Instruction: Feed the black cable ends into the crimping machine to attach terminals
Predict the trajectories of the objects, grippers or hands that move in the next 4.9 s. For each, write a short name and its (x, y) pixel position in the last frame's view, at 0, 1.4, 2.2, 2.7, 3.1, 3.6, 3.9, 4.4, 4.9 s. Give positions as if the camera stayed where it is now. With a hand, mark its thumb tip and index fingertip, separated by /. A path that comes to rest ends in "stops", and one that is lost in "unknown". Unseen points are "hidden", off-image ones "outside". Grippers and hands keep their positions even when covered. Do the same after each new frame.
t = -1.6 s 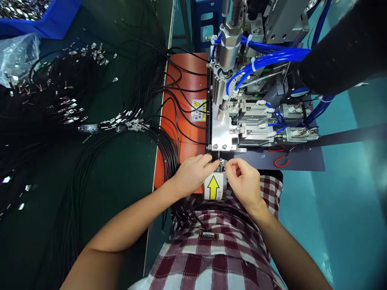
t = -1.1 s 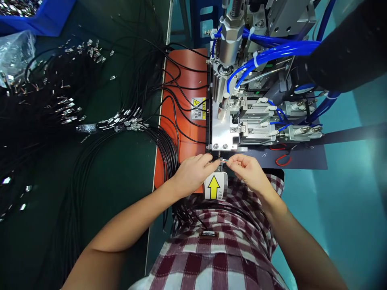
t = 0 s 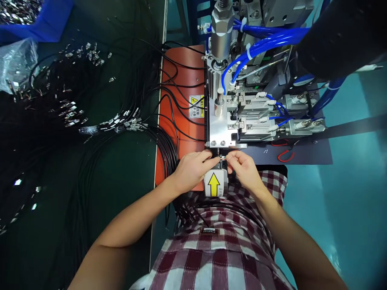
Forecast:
black cable with metal terminal: (179, 151) (181, 162) (177, 158) (182, 145) (182, 128) stops
left hand: (211, 163)/(218, 158) (214, 166)/(223, 158) (192, 179)/(199, 162) (190, 176)/(199, 160) (191, 156)/(195, 143) (181, 195)/(182, 196) (179, 183)/(180, 184) (168, 175)/(168, 178) (164, 173)/(168, 175)
right hand: (226, 156)/(227, 161) (226, 155)/(226, 160) (226, 156)/(227, 160) (249, 162)/(245, 165) (252, 172)/(251, 176) (241, 201)/(241, 205) (218, 212)/(217, 219) (196, 214)/(187, 208) (190, 210)/(192, 219)

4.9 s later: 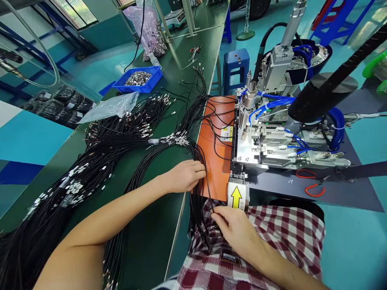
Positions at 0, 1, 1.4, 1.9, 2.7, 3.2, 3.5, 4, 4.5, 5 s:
left hand: (199, 177)/(200, 180) (245, 188)/(250, 184) (247, 183)/(251, 179) (248, 180)/(247, 179) (248, 178)/(245, 182) (247, 179)/(244, 185) (251, 186)/(247, 190) (248, 176)/(244, 182) (251, 192)/(250, 195) (246, 189)/(249, 187)
right hand: (215, 214)/(215, 224) (254, 186)/(251, 191) (258, 180)/(255, 183) (248, 184)/(248, 189) (251, 181)/(249, 184) (249, 182)/(247, 187) (250, 182)/(251, 190) (248, 183)/(246, 183) (250, 189)/(251, 197) (250, 184)/(252, 192)

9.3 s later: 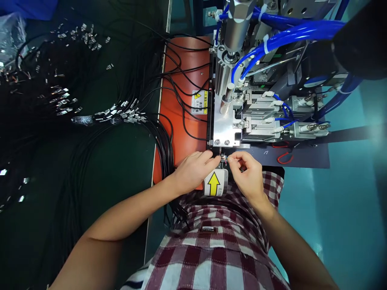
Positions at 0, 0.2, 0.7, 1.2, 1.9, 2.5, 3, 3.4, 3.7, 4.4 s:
black cable with metal terminal: (172, 151) (172, 151) (173, 152) (173, 151) (172, 153) (172, 152) (172, 150) (173, 159) (173, 159) (173, 150)
left hand: (212, 164)/(217, 158) (212, 164)/(217, 159) (212, 164)/(218, 159) (211, 164)/(217, 159) (213, 165)/(218, 158) (214, 165)/(217, 160) (214, 164)/(218, 158) (215, 167)/(223, 159) (216, 166)/(223, 157) (195, 175)/(200, 159)

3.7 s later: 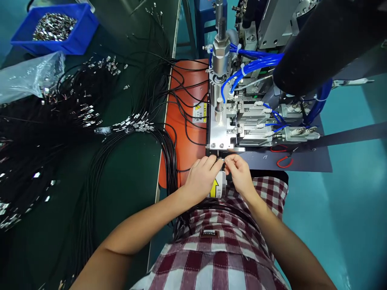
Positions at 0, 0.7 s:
black cable with metal terminal: (176, 164) (176, 155)
left hand: (215, 169)/(221, 162) (195, 178)/(200, 163)

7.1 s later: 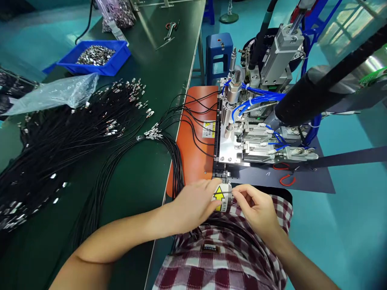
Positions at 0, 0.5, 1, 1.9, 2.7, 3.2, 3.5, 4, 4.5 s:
left hand: (219, 199)/(221, 190) (230, 184)/(231, 188) (230, 185)/(234, 182) (231, 191)/(232, 187) (232, 184)/(229, 188) (230, 186)/(230, 188) (219, 178)/(224, 178) (216, 178)/(225, 174) (216, 178)/(224, 174)
right hand: (236, 193)/(233, 197) (240, 183)/(236, 188) (235, 184)/(233, 188) (237, 186)/(234, 191) (232, 185)/(231, 186) (230, 184)/(231, 189) (234, 176)/(236, 182) (231, 173)/(233, 179) (231, 173)/(233, 179)

